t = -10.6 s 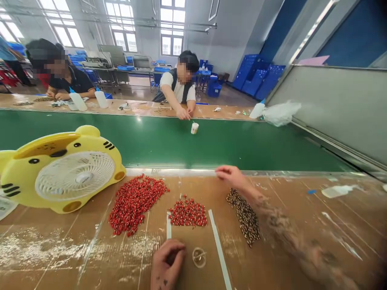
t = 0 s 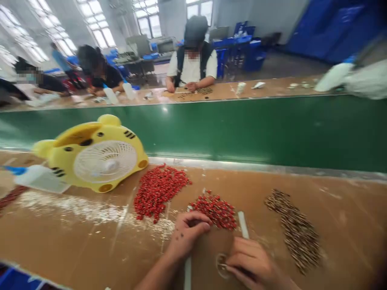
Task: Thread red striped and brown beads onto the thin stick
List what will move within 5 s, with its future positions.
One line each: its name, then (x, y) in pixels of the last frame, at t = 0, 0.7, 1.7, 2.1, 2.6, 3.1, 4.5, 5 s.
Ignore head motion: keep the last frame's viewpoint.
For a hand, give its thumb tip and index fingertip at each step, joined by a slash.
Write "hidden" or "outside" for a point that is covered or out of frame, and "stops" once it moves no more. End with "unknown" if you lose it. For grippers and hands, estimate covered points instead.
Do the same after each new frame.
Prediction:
thin wooden stick: hidden (226, 265) (238, 249) (235, 246) (239, 257) (227, 261) stops
red striped bead: hidden (217, 229) (223, 239) (223, 241) (222, 241) (217, 232) (215, 232) (212, 227)
left hand: (212, 227)/(211, 224) (216, 232)/(216, 228) (221, 241)/(224, 241) (221, 241)/(226, 243) (221, 241)/(224, 242) (216, 234)/(216, 232) (216, 235)/(216, 233) (212, 229)/(213, 228)

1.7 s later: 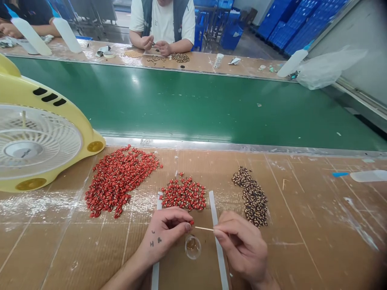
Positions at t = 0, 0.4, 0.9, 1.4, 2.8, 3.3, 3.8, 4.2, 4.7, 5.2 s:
thin wooden stick: (205, 229) (202, 226) (205, 236) (194, 241) stops
red striped bead: (192, 223) (192, 226) (190, 226) (185, 217) (184, 217) (181, 213) (187, 219) (185, 219) (185, 219) hidden
brown striped bead: hidden hidden hidden hidden hidden (203, 212) (188, 219) (186, 219) (186, 219) hidden
left hand: (190, 226)/(193, 225) (190, 226)/(195, 227) (189, 227)/(193, 227) (185, 220)/(185, 217) (184, 220)/(185, 218) (181, 216)/(181, 213) (183, 221)/(187, 221) (182, 220)/(187, 222) (181, 219)/(184, 228) (177, 186)/(182, 189)
right hand: (217, 231)/(214, 236) (213, 227)/(211, 232) (213, 233)/(215, 241) (242, 187)/(235, 186) (230, 192)/(226, 197) (209, 214)/(206, 214) (188, 221)/(190, 222) (189, 221)/(184, 224) (189, 220)/(184, 226) (215, 212)/(209, 214)

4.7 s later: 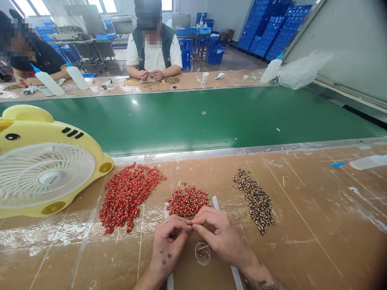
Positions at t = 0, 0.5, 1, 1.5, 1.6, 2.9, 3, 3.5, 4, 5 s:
thin wooden stick: (204, 247) (204, 247) (203, 247) (199, 254) (199, 253) (200, 251) (201, 247) (200, 251) (200, 255) (202, 234)
red striped bead: hidden hidden hidden hidden hidden hidden hidden (175, 224) (179, 226) (192, 235)
left hand: (187, 225)/(191, 234) (181, 195)/(186, 197) (134, 227)/(136, 223) (132, 235)/(136, 232) (130, 239)/(135, 236) (135, 247)/(143, 247) (138, 249)/(142, 248) (176, 226)/(173, 217) (178, 227)/(174, 227) (192, 237)/(192, 233)
right hand: (194, 225)/(191, 231) (216, 214)/(211, 217) (212, 248)/(210, 248) (204, 253)/(208, 264) (204, 253)/(209, 264) (206, 247)/(211, 259) (208, 245)/(212, 259) (206, 246)/(213, 253) (206, 249)/(213, 259) (210, 232)/(211, 241)

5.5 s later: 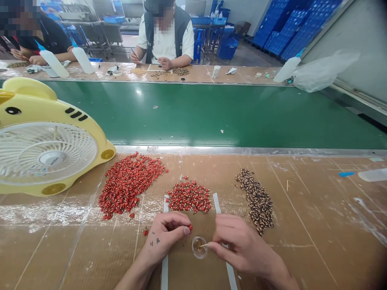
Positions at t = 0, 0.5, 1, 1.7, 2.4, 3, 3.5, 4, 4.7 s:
brown striped bead: hidden hidden hidden (218, 223) (189, 223) (190, 224) (189, 227) hidden hidden
left hand: (188, 230)/(189, 227) (188, 227)/(185, 223) (188, 227)/(185, 224) (188, 227)/(188, 225) (186, 225)/(188, 225) (185, 225)/(189, 229) (185, 227)/(189, 231) (185, 211)/(192, 211) (145, 237)/(150, 235)
right hand: (209, 242)/(219, 250) (270, 230)/(262, 231) (265, 229)/(260, 236) (220, 224)/(216, 226) (190, 225)/(189, 228) (190, 225)/(187, 228) (189, 227)/(186, 232) (219, 215)/(214, 218) (202, 240)/(200, 244)

